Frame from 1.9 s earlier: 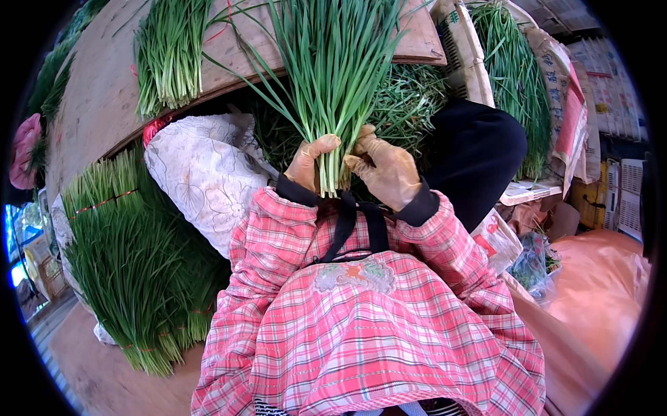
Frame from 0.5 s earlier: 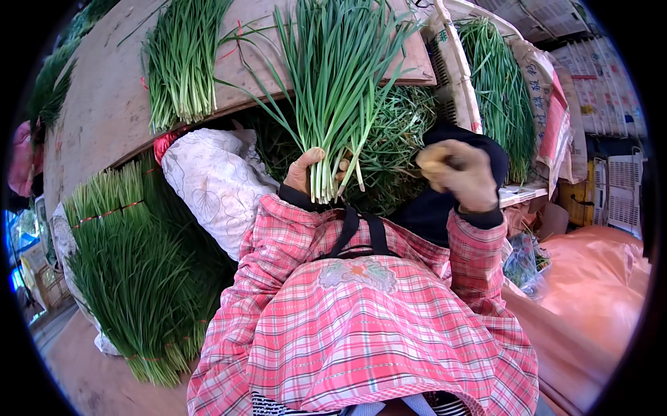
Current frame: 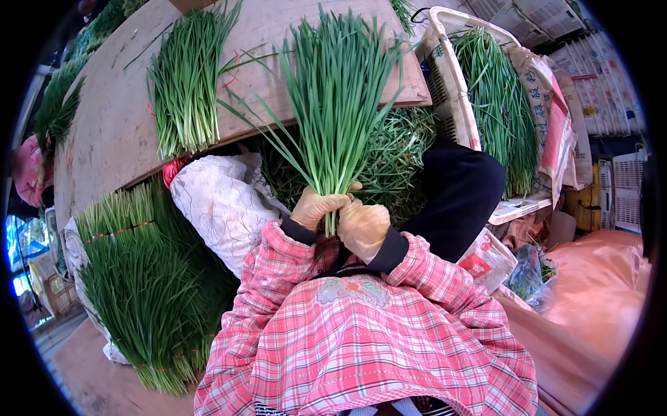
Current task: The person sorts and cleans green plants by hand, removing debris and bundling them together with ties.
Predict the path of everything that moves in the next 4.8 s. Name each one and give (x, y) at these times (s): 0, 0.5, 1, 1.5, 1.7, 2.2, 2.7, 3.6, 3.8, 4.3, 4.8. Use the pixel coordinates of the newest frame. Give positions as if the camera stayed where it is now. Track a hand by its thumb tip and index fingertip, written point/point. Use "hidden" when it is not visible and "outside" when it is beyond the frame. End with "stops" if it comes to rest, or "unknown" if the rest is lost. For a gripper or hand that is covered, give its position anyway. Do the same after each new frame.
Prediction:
bunch of green garlic chives: (333, 120) (325, 121) (320, 126) (318, 130) (318, 132) (321, 135) (321, 136) (323, 136) (323, 134) (326, 138) (327, 139)
left hand: (347, 198)/(352, 180) (325, 193)/(337, 168) (312, 185)/(334, 170) (314, 185)/(328, 184) (318, 185)/(331, 172) (330, 188)/(340, 175) (323, 183)/(336, 187) (326, 185)/(336, 191) (327, 186)/(339, 187) (331, 207)/(349, 190) (334, 201)/(345, 173)
right hand: (347, 213)/(351, 209) (365, 196)/(365, 194) (368, 160)/(355, 149) (339, 189)/(338, 171) (341, 202)/(339, 194) (357, 211)/(358, 204) (369, 218)/(365, 216) (346, 209)/(347, 209) (353, 186)/(358, 190) (344, 187)/(354, 190) (368, 243)/(373, 232)

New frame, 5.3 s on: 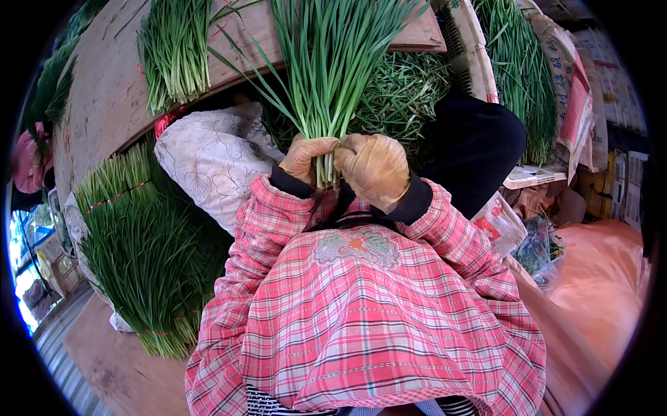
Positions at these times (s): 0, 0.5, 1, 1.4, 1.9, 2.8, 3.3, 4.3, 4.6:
bunch of green garlic chives: (327, 79) (315, 78) (319, 79) (313, 71) (322, 60) (274, 101) (278, 106) (280, 113) (281, 111)
left hand: (331, 145)/(343, 121) (313, 137)/(342, 112) (324, 141)/(346, 112) (323, 146)/(337, 146) (329, 158)/(327, 137) (283, 207)/(276, 183) (282, 210)/(276, 186) (282, 205)/(280, 178) (279, 207)/(279, 178)
right hand: (344, 161)/(346, 153) (414, 163)/(408, 151) (276, 313)/(274, 299) (345, 196)/(361, 188) (334, 124)/(325, 92) (344, 150)/(344, 142) (354, 129)/(350, 120) (281, 179)/(275, 163) (274, 184)/(266, 162)

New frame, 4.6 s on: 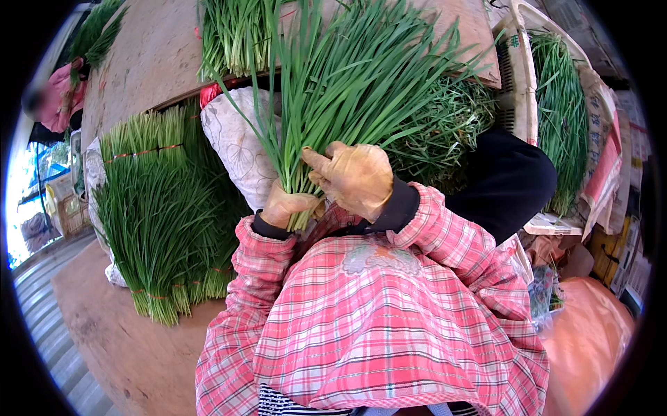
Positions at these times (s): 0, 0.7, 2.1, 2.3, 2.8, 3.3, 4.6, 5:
bunch of green garlic chives: (336, 108) (335, 109) (340, 110) (342, 108) (344, 105) (358, 103) (351, 102) (350, 103)
left hand: (314, 201)/(319, 173) (317, 202)/(323, 178) (323, 198)/(328, 184) (329, 194)/(331, 178) (331, 188)/(332, 172) (338, 196)/(339, 175) (329, 199)/(328, 173) (333, 199)/(327, 170)
right hand: (315, 178)/(312, 154) (355, 122)/(356, 110) (372, 119)/(351, 87) (390, 147)/(375, 114) (367, 211)/(365, 192) (351, 167)/(352, 155) (352, 158)/(349, 140) (332, 153)/(338, 139)

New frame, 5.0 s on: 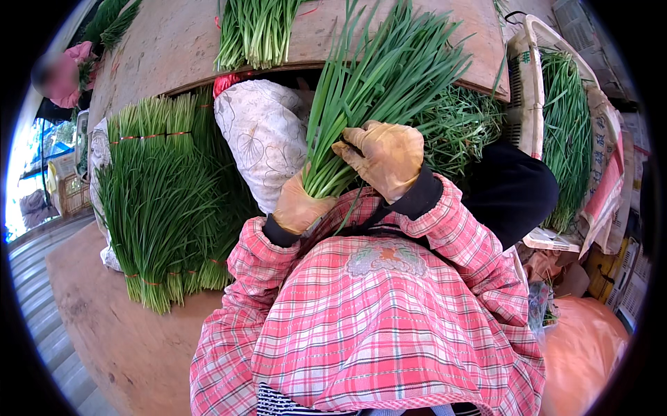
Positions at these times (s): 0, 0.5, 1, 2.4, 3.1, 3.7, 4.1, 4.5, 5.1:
bunch of green garlic chives: (363, 104) (364, 103) (368, 103) (377, 103) (335, 105) (334, 112) (332, 113) (315, 108) (291, 115)
single chive stalk: hidden hidden hidden hidden hidden hidden (342, 143) (488, 78) (427, 129)
left hand: (338, 197)/(335, 168) (341, 197)/(337, 167) (336, 199)/(336, 170) (334, 184)/(328, 139) (286, 184)/(277, 140) (286, 187)/(277, 144) (282, 189)/(274, 145) (271, 196)/(261, 162) (247, 207)/(253, 190)
right hand: (342, 150)/(349, 137) (344, 152)/(343, 137) (342, 137)/(342, 137) (367, 167)/(355, 137) (321, 157)/(309, 139) (333, 179)/(332, 172) (391, 122)/(388, 114) (502, 103)/(494, 98) (476, 120)/(470, 114)

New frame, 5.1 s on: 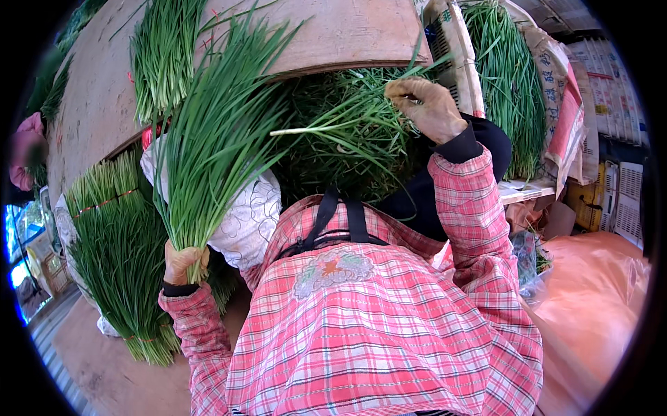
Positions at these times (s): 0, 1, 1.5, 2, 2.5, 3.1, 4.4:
bunch of green garlic chives: (214, 151) (191, 167) (210, 180) (238, 199) (226, 198) (204, 214) (223, 210)
left hand: (197, 251)/(201, 232) (188, 277)/(191, 246) (216, 290)/(220, 257) (256, 299)/(248, 274) (245, 303)/(235, 281) (224, 294)/(216, 267) (233, 295)/(227, 278)
right hand: (398, 98)/(391, 93) (325, 195)/(322, 193) (231, 245)/(228, 239) (286, 179)/(281, 179) (267, 253)/(234, 222) (351, 145)/(348, 135) (256, 167)/(253, 168)

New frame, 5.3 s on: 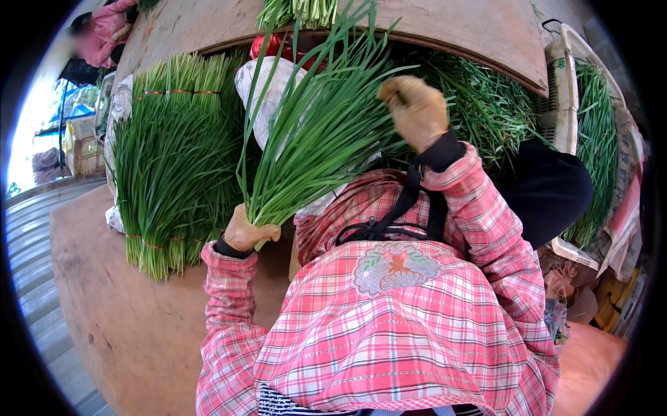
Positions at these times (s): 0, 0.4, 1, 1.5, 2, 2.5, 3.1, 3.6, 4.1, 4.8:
bunch of green garlic chives: (311, 140) (309, 138) (359, 140) (338, 139) (334, 141) (333, 140) (326, 139) (324, 136) (334, 135) (335, 133)
left hand: (278, 232)/(281, 209) (276, 228)/(281, 201) (258, 202)/(281, 174) (252, 194)/(285, 169) (254, 195)/(286, 170) (257, 196)/(287, 170) (258, 199)/(281, 169) (261, 196)/(277, 163) stops
right hand: (389, 93)/(385, 88) (422, 87)/(426, 82) (493, 93)/(492, 92) (398, 127)/(399, 122) (415, 98)/(407, 108) (447, 116)/(447, 118) (350, 145)/(350, 146) (338, 118)/(345, 121) (477, 96)/(474, 92) (473, 110)/(478, 106)

